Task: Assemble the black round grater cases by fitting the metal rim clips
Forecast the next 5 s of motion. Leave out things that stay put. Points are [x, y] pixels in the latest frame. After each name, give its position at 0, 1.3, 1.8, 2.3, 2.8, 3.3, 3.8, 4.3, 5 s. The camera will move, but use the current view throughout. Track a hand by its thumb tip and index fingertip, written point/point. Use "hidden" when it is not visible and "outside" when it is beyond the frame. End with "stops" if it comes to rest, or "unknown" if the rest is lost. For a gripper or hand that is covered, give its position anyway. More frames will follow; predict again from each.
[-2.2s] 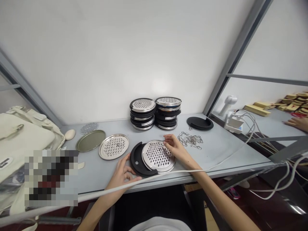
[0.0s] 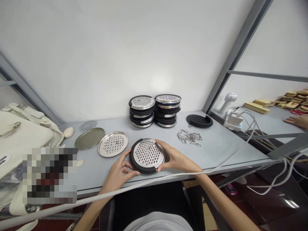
black round plastic case: [147, 156] [146, 155] [144, 151] [146, 151] [147, 150] [145, 149] [145, 149] [145, 151] [143, 152]
left hand: [139, 171]/[131, 150] [136, 168]/[130, 148] [134, 166]/[129, 148] [133, 167]/[137, 156] [131, 172]/[143, 161] [132, 168]/[139, 154] [131, 165]/[136, 154] [135, 168]/[136, 157] [136, 167]/[134, 159]
right hand: [158, 172]/[155, 139] [159, 167]/[156, 142] [157, 162]/[156, 142] [161, 147]/[158, 142] [163, 146]/[160, 145] [175, 139]/[172, 135] [185, 138]/[186, 136] [185, 139]/[187, 138] [186, 136]/[187, 137]

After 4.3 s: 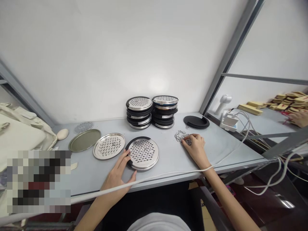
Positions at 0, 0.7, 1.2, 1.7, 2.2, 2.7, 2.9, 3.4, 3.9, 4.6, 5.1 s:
black round plastic case: [142, 153] [141, 153] [135, 149] [141, 153] [143, 160] [143, 154] [143, 154] [144, 154] [142, 158] [141, 160] [141, 160]
perforated silver grater disc: [143, 153] [142, 153] [134, 147] [141, 155] [143, 162] [143, 156] [143, 156] [144, 156] [142, 159] [142, 161] [142, 162]
small metal wire clip: hidden [183, 137] [163, 139] [158, 144] [157, 145] [157, 144] [157, 145] [159, 143] [159, 143] [158, 142] [155, 144]
left hand: [132, 170]/[133, 158] [133, 169]/[131, 160] [118, 153]/[120, 152] [127, 152]/[130, 150] [129, 154]/[130, 147] [134, 161]/[131, 147] [133, 161]/[135, 151] [136, 165]/[138, 154] [136, 164]/[138, 157] [139, 175]/[140, 156] [139, 175]/[141, 157]
right hand: [183, 140]/[185, 139] [184, 137]/[184, 137] [168, 141]/[167, 141] [158, 145]/[158, 148] [158, 144]/[158, 147] [158, 143]/[156, 145] [158, 144]/[157, 145] [159, 142]/[158, 143] [160, 142]/[161, 144] [159, 142]/[160, 145] [157, 144]/[156, 144]

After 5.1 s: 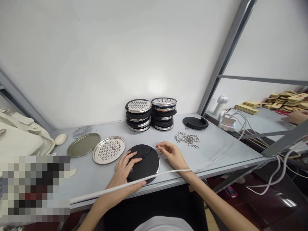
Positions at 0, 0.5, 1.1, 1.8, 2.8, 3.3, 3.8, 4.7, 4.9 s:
left hand: [141, 179]/[142, 160] [141, 185]/[146, 165] [142, 187]/[147, 166] [146, 183]/[154, 169] [147, 186]/[152, 171] [147, 187]/[153, 168] [148, 187]/[151, 166] [148, 186]/[151, 163] [147, 186]/[149, 163]
right hand: [158, 147]/[157, 146] [158, 147]/[157, 148] [157, 148]/[155, 146] [157, 149]/[154, 147] [156, 150]/[154, 151] [157, 150]/[159, 154] [157, 150]/[160, 155] [157, 149]/[161, 157] [156, 150]/[161, 158]

